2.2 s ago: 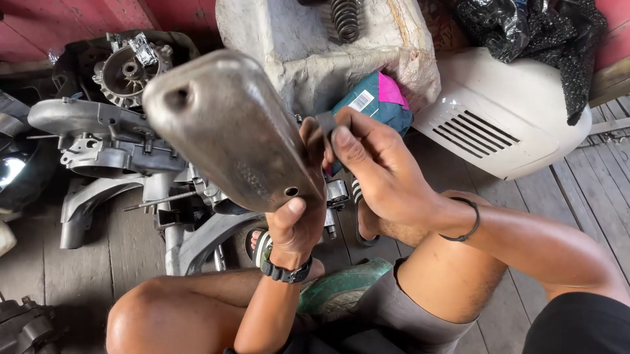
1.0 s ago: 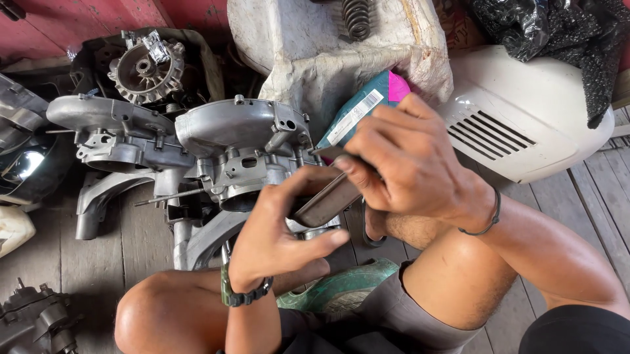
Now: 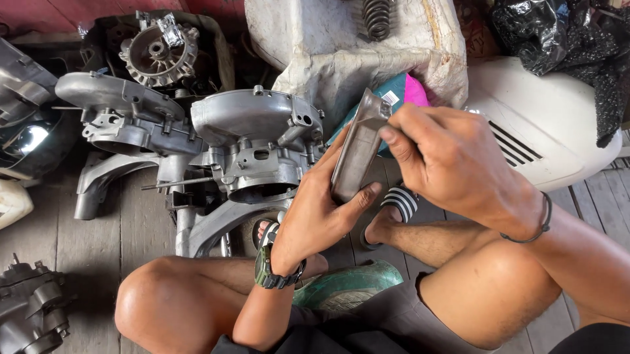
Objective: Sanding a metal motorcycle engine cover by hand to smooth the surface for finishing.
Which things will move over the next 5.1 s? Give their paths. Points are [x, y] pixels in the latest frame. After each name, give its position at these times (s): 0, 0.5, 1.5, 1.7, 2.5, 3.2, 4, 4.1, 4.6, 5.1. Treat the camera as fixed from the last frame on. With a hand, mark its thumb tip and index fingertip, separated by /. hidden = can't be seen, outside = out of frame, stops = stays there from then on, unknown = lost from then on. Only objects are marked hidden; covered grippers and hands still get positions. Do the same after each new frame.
small dark sandpaper piece: [376, 125] [377, 129] [379, 138] [375, 156] [362, 171] [391, 143] [381, 136] [370, 147] [363, 153] [354, 164]
left hand: [374, 194]/[369, 136] [363, 194]/[364, 156] [367, 205]/[360, 150] [364, 202]/[359, 151] [362, 208]/[361, 162] [366, 205]/[366, 162] [365, 203]/[362, 160] [362, 203]/[359, 164] [359, 204]/[359, 163] [357, 205]/[357, 164]
right hand: [389, 129]/[402, 136] [381, 141]/[401, 153] [403, 143]/[397, 134] [381, 162]/[391, 156] [368, 188]/[361, 169] [386, 149]/[395, 114] [377, 145]/[386, 138] [371, 159]/[373, 147] [371, 158]/[364, 150] [362, 175]/[359, 164]

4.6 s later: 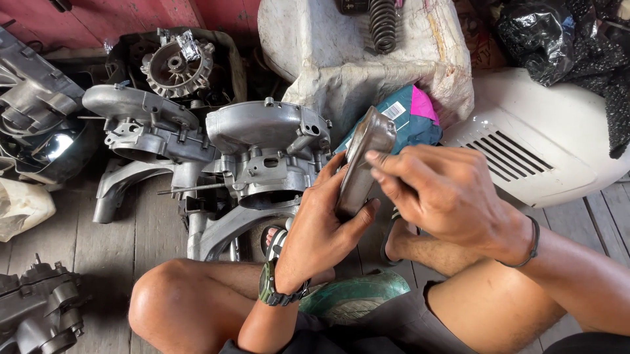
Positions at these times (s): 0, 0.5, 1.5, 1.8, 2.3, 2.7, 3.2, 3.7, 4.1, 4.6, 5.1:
small dark sandpaper piece: [373, 163] [365, 173] [363, 181] [358, 187] [374, 174] [384, 159] [364, 182] [384, 162] [366, 184] [385, 162] [381, 166]
left hand: [368, 212]/[370, 173] [367, 213]/[368, 174] [366, 219]/[368, 176] [367, 221]/[369, 190] [370, 216]/[373, 183] [370, 217]/[370, 176] [365, 219]/[369, 188] [369, 222]/[371, 180] [362, 224]/[369, 185] [370, 221]/[370, 184] [368, 222]/[368, 190]
right hand: [381, 168]/[374, 160] [373, 184]/[370, 174] [374, 188]/[363, 175] [373, 197]/[357, 177] [384, 181]/[374, 165] [388, 167]/[400, 171] [376, 193]/[367, 177] [388, 167]/[400, 173] [375, 190]/[371, 178] [386, 168]/[400, 170] [385, 171]/[398, 178]

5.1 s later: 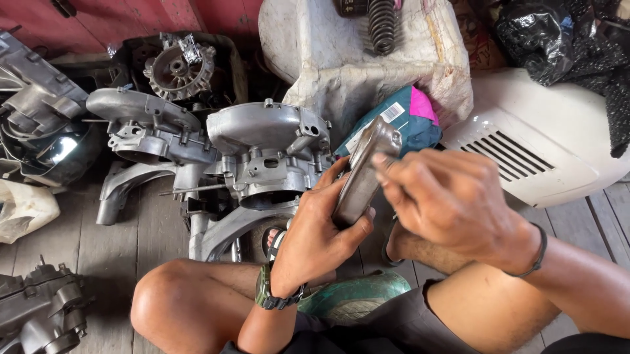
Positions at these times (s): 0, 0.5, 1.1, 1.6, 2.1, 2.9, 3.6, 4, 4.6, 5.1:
small dark sandpaper piece: [379, 165] [362, 185] [382, 162] [364, 186] [377, 170] [389, 159] [380, 168] [377, 171] [384, 167] [362, 189]
right hand: [383, 170]/[395, 177] [376, 197]/[362, 178] [387, 165]/[394, 168] [373, 192]/[370, 183] [382, 174]/[397, 186] [392, 163]/[399, 157] [381, 173]/[395, 180] [382, 172]/[387, 172] [382, 169]/[393, 169] [367, 193]/[365, 184]

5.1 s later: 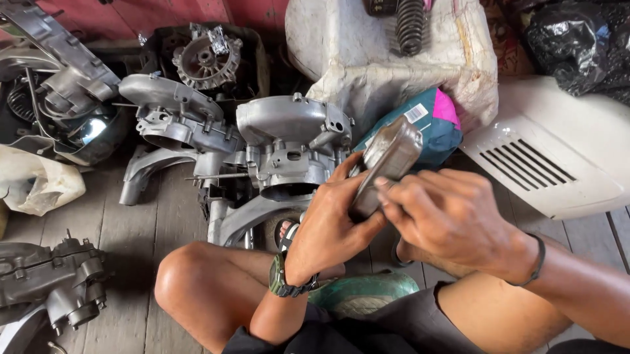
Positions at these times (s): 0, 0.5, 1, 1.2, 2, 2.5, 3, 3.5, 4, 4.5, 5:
small dark sandpaper piece: [382, 188] [406, 164] [377, 186] [381, 187] [400, 167] [383, 181] [408, 156] [396, 172] [397, 174] [390, 177] [419, 167]
left hand: [380, 213]/[386, 186] [375, 223]/[385, 178] [374, 219]/[381, 184] [374, 220]/[382, 188] [376, 220]/[384, 181] [374, 218]/[382, 193] [374, 214]/[384, 186] [378, 214]/[382, 193] [379, 215]/[388, 180] [374, 212]/[387, 167] [383, 205]/[386, 167]
right hand: [387, 192]/[386, 182] [403, 165]/[421, 166] [385, 190]/[388, 187] [390, 185]/[399, 187] [398, 171]/[413, 174] [388, 185]/[394, 184] [410, 154]/[416, 145] [391, 176]/[409, 177] [398, 178]/[409, 179] [396, 182]/[399, 181] [412, 168]/[437, 145]

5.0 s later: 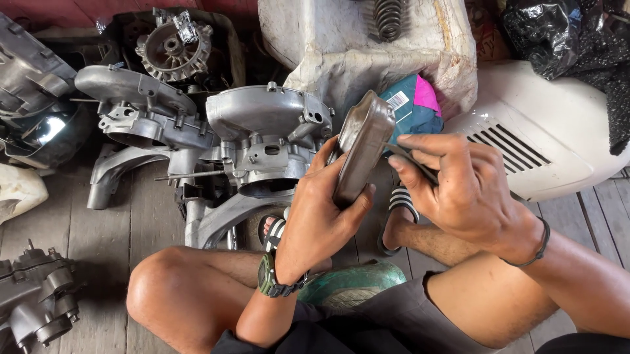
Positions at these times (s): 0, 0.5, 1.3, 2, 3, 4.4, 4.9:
metal engine cover: [363, 147] [373, 147] [375, 152] [379, 157] [377, 157] [402, 175] [389, 158]
small dark sandpaper piece: [402, 155] [391, 177] [394, 171] [384, 182] [399, 169] [439, 169] hidden
left hand: [367, 196]/[368, 157] [381, 197]/[382, 155] [378, 202]/[383, 153] [380, 206]/[386, 165] [379, 208]/[381, 168] [404, 220]/[408, 177] [409, 198]/[396, 199]
right hand: [395, 157]/[419, 131] [392, 191]/[402, 170] [402, 175]/[411, 161] [392, 196]/[392, 182] [399, 175]/[413, 171] [442, 180]/[467, 173] outside

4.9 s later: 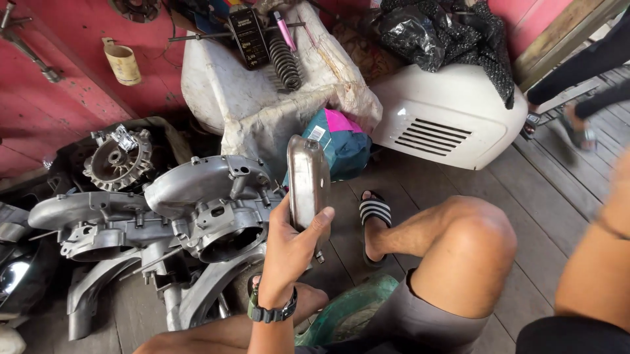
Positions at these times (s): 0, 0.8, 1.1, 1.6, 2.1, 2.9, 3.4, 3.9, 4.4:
metal engine cover: [308, 184] [281, 184] [291, 176] [296, 180] [306, 184] [314, 184] [314, 186] [321, 192] [312, 194]
small dark sandpaper piece: hidden hidden [304, 186] [310, 191] [318, 194] [328, 205] [333, 207] [341, 205] [344, 206]
left hand: [337, 209]/[328, 214] [313, 193]/[298, 197] [319, 203]/[313, 194] [324, 209]/[318, 191] [329, 218]/[321, 185] [337, 212]/[333, 201] [336, 219]/[333, 204] [343, 227]/[340, 207] [336, 230]/[331, 218]
right hand: [604, 111]/[600, 111] [502, 168]/[500, 157] [325, 190]/[322, 175] [317, 193]/[317, 185] [323, 198]/[327, 192] [331, 203]/[343, 200] [332, 200]/[346, 201] [353, 209]/[351, 202] [346, 213]/[352, 210]

